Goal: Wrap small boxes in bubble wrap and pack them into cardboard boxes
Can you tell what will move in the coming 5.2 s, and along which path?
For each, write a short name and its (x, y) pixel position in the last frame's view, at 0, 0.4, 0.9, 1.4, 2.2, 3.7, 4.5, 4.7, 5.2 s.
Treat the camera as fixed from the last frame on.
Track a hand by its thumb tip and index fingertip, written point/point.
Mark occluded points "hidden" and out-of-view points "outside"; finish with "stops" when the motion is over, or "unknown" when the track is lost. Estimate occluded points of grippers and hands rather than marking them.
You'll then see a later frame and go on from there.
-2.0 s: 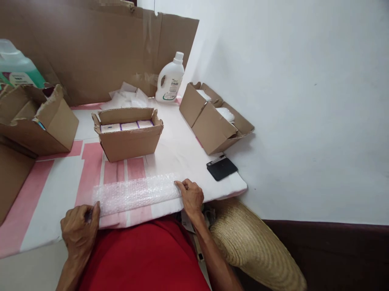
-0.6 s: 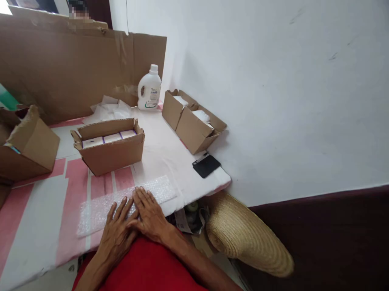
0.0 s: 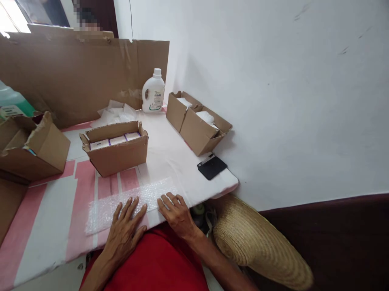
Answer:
bubble wrap sheet: (131, 205) (137, 201) (140, 195) (139, 195) (153, 180) (161, 181) (159, 185) stops
left hand: (141, 223)/(146, 206) (149, 217)/(151, 198) (127, 227)/(129, 214) (109, 235)/(118, 228) (139, 188)/(135, 179) (149, 182)/(153, 179) (159, 206)/(165, 190) (158, 205)/(163, 193) (159, 206)/(167, 192)
right hand: (161, 207)/(156, 199) (163, 191)/(162, 194) (149, 205)/(147, 205) (134, 223)/(139, 211) (151, 202)/(149, 207) (163, 198)/(159, 203) (168, 187)/(164, 180) (151, 188)/(150, 175) (157, 176)/(161, 174)

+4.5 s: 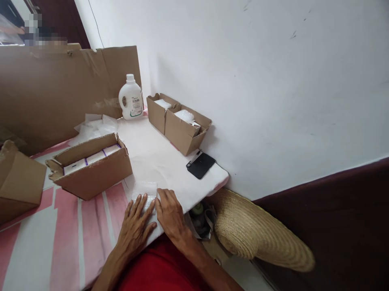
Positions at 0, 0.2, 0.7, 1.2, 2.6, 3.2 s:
bubble wrap sheet: (145, 200) (144, 201) (143, 198) (95, 158) outside outside
cardboard box of white and purple cartons: (92, 167) (92, 167) (92, 167) (92, 167) (96, 172) (69, 201)
left hand: (152, 221)/(154, 203) (151, 220)/(154, 205) (152, 221)/(156, 205) (98, 191)/(76, 175) (80, 191)/(72, 183) (57, 227)/(55, 218)
right hand: (156, 199)/(151, 192) (139, 203)/(137, 189) (145, 188)/(150, 185) (147, 145)/(151, 147) (115, 173)/(118, 160) (107, 204)/(109, 181)

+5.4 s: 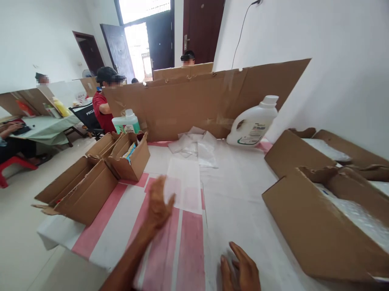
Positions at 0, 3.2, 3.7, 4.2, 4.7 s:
bubble wrap sheet: hidden outside (177, 265) (185, 257) (177, 271)
left hand: (174, 193)/(166, 176) (185, 289)/(183, 246) (157, 275)/(148, 251) (172, 260)/(175, 239) (178, 264)/(184, 238)

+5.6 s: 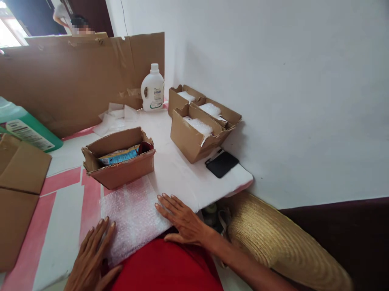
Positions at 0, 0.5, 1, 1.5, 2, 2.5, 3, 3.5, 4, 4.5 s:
bubble wrap sheet: (132, 218) (135, 222) (131, 221) (131, 214) (131, 214) (134, 208) (134, 209) (135, 209) (132, 210) (144, 212)
left hand: (120, 258)/(117, 226) (105, 251)/(121, 231) (108, 246)/(115, 233) (112, 232)/(110, 228) (114, 227)/(100, 217) (133, 236)/(137, 220) (132, 230)/(133, 213) (132, 229)/(134, 213) (121, 233)/(124, 222) (141, 242)/(142, 227)
right hand: (162, 240)/(155, 205) (165, 229)/(152, 211) (159, 212)/(153, 212) (156, 205)/(157, 209) (157, 204)/(158, 207) (120, 247)/(120, 216) (152, 209)/(154, 194) (158, 197)/(157, 203) (148, 208)/(147, 206) (148, 225)/(146, 225)

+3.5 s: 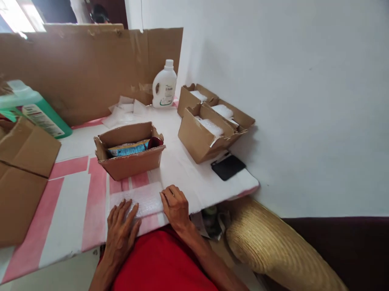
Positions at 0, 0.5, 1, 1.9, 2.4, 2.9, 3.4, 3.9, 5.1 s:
bubble wrap sheet: (140, 201) (138, 202) (152, 206) (161, 203) (165, 202) (164, 197) (165, 199) (167, 198) (132, 150)
left hand: (135, 220)/(138, 205) (125, 223)/(129, 212) (145, 233)/(146, 219) (152, 209)/(145, 197) (149, 218)/(157, 210) (152, 194)/(150, 182) (165, 208)/(167, 189) (157, 204)/(165, 192) (123, 146)/(125, 143)
right hand: (163, 193)/(161, 198) (153, 202)/(152, 200) (152, 218)/(150, 218) (170, 213)/(170, 214) (166, 221)/(169, 205) (171, 201)/(173, 201) (163, 203)/(167, 182) (169, 207)/(166, 192) (140, 141)/(139, 138)

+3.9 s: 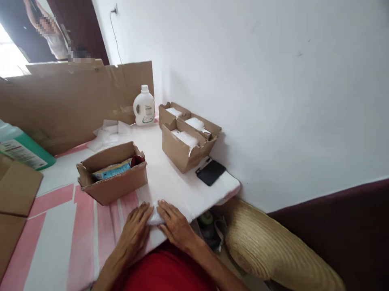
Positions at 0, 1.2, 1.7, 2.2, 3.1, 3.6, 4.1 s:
bubble wrap sheet: (154, 215) (116, 171) (155, 105) stops
cardboard box with blue packet: (114, 173) (114, 173) (104, 182) (101, 181) (147, 120) (153, 123) (161, 124)
left hand: (147, 223)/(154, 209) (105, 169)/(109, 165) unknown
right hand: (159, 224)/(155, 208) (122, 162)/(122, 159) (132, 187)/(137, 168) (128, 198)/(140, 169) (149, 137)/(162, 128) (156, 153)/(164, 141) (157, 154)/(163, 148)

